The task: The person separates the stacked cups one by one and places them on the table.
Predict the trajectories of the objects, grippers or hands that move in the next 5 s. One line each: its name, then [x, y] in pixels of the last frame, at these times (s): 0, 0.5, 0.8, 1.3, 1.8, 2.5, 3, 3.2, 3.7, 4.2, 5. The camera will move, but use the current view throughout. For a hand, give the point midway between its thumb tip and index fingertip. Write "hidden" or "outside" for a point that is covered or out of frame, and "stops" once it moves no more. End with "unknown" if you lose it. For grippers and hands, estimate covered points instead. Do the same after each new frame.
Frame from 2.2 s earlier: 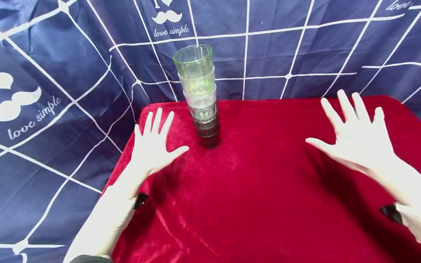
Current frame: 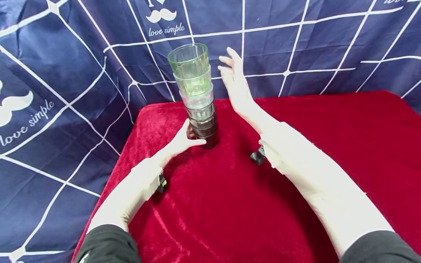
green transparent cup: [191, 69] [191, 69] [191, 69] [192, 69] [191, 67] [190, 55] [218, 27] [230, 30] [257, 46] [263, 85] [257, 112]
right hand: [230, 58] [208, 53] [200, 56] [199, 56] [200, 55] [201, 42] [233, 10] [246, 13] [273, 34] [275, 76] [267, 105]

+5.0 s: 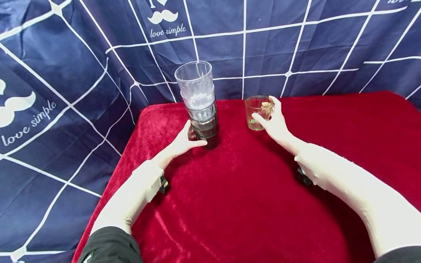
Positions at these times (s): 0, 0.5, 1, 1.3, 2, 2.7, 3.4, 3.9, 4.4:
green transparent cup: [259, 113] [256, 118] [258, 122] stops
clear smooth cup: [195, 85] [195, 85] [195, 85] [195, 85] [195, 85] [195, 85] [195, 85] [195, 82] [200, 60]
right hand: [269, 106] [266, 112] [269, 118] [269, 119] [262, 82] [221, 74] [205, 80] [205, 77] [211, 54]

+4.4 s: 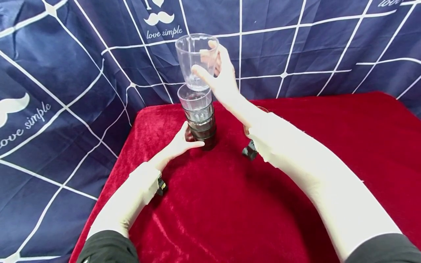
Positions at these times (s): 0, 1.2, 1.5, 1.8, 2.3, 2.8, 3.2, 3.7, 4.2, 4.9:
clear smooth cup: [197, 61] [277, 76] [285, 96] [289, 105] [289, 118] [286, 121] [290, 123] stops
right hand: [208, 55] [289, 71] [298, 89] [302, 98] [302, 111] [299, 115] [301, 120] [303, 102] [264, 87] [215, 91]

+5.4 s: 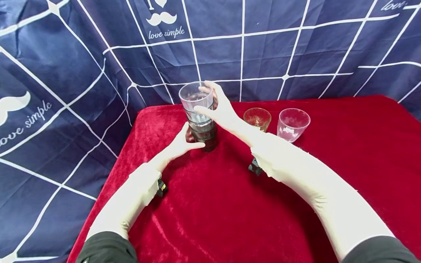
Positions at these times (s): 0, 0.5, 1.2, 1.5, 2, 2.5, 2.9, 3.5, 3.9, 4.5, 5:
clear faceted cup: [197, 102] [197, 102] [197, 93] [199, 83] [219, 74] [260, 79] [297, 94] [338, 103] [337, 114] [331, 125] [330, 126]
right hand: [207, 95] [206, 96] [207, 87] [209, 75] [230, 63] [274, 70] [310, 86] [356, 97] [356, 108] [346, 118] [345, 120]

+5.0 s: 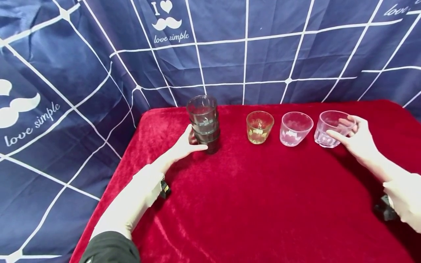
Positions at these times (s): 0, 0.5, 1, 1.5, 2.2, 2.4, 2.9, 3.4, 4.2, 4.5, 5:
smoky gray cup: [203, 114] [203, 114] [203, 114] [203, 114] [203, 114] [203, 114] [203, 114] [202, 114] [208, 95] [225, 92] [251, 105]
right hand: [349, 124] [350, 123] [343, 97] [266, 96] [219, 104] [216, 105] [211, 108] [212, 108] [219, 88] [236, 85] [260, 99]

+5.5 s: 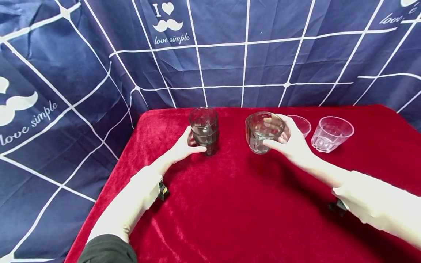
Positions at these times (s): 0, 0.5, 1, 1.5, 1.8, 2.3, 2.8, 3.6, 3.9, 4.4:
smoky gray cup: [264, 132] [262, 149] stops
right hand: [274, 130] [271, 146] [270, 150] [274, 150] [279, 137] [255, 112] [226, 115] [214, 120] stops

